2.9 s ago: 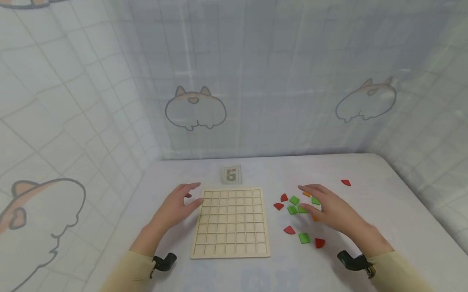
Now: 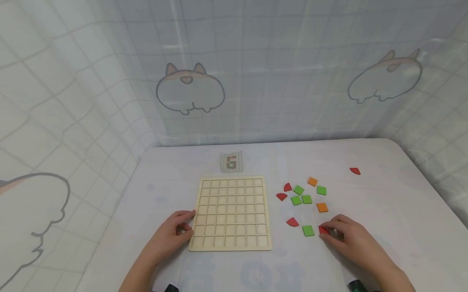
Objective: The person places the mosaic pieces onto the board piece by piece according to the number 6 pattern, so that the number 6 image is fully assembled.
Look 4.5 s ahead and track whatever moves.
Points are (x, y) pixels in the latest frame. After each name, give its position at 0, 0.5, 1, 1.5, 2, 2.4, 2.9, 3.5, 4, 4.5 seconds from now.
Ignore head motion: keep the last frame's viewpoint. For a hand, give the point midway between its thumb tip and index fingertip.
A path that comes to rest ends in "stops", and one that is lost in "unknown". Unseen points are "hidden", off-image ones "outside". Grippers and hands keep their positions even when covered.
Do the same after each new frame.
red quarter-circle mosaic piece: (323, 230) (315, 218) (287, 196) (255, 191) (241, 190) stops
right hand: (315, 236) (308, 225) (280, 203) (248, 196) (234, 195) (230, 196) (233, 195) (263, 195) (295, 198) (314, 204)

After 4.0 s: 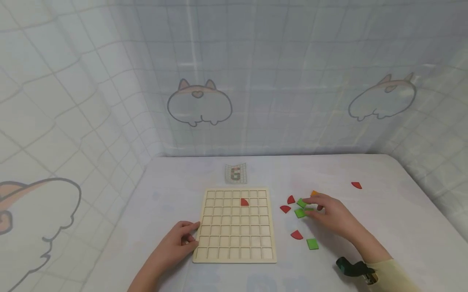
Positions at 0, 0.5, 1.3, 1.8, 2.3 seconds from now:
orange square mosaic piece: (325, 220) (325, 220) (324, 221) (323, 220) (307, 211)
right hand: (299, 209) (317, 217) (317, 225) (318, 224) (300, 215)

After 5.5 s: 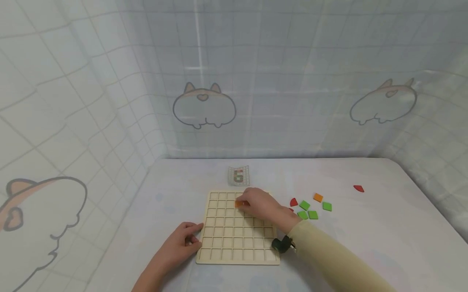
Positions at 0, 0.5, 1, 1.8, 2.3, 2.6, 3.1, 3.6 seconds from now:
red quarter-circle mosaic piece: (293, 203) (293, 203) (293, 202) (293, 202) (292, 202) (287, 199) (273, 198) (255, 198)
right hand: (232, 208) (241, 203) (261, 201) (286, 206) (286, 207) (281, 205) (267, 202) (249, 202)

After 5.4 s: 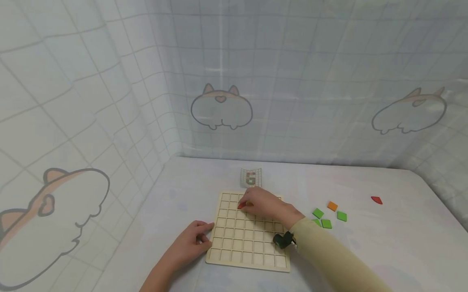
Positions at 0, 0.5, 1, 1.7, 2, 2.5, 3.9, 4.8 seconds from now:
green square mosaic piece: (317, 221) hidden hidden hidden hidden (315, 223) (297, 214) (262, 213)
right hand: (234, 211) (242, 209) (262, 208) (293, 215) (301, 220) (308, 229) (290, 220) (254, 217)

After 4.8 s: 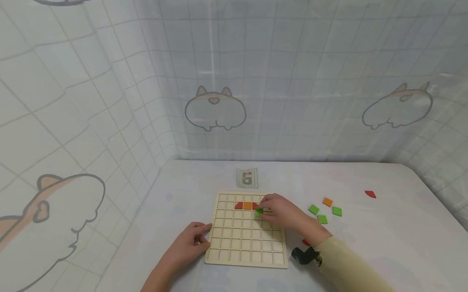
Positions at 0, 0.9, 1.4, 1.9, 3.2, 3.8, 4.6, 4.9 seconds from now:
green square mosaic piece: (259, 212) (239, 212) stops
right hand: (251, 216) (230, 215) (230, 217) (231, 216) (282, 207) (309, 205) (322, 206) (322, 206)

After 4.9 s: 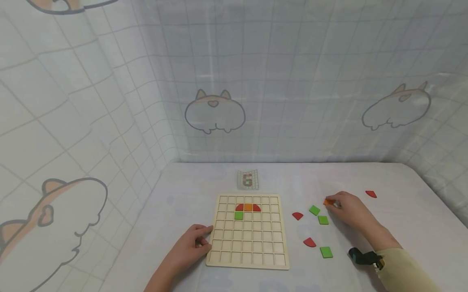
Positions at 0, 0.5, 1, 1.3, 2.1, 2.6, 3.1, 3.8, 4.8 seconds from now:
orange square mosaic piece: (328, 202) (321, 201) (307, 202) (296, 205) (274, 210) (259, 213) (242, 219) (237, 224) (238, 224)
right hand: (322, 207) (316, 206) (300, 207) (290, 210) (268, 215) (251, 218) (236, 225) (230, 230) (239, 228)

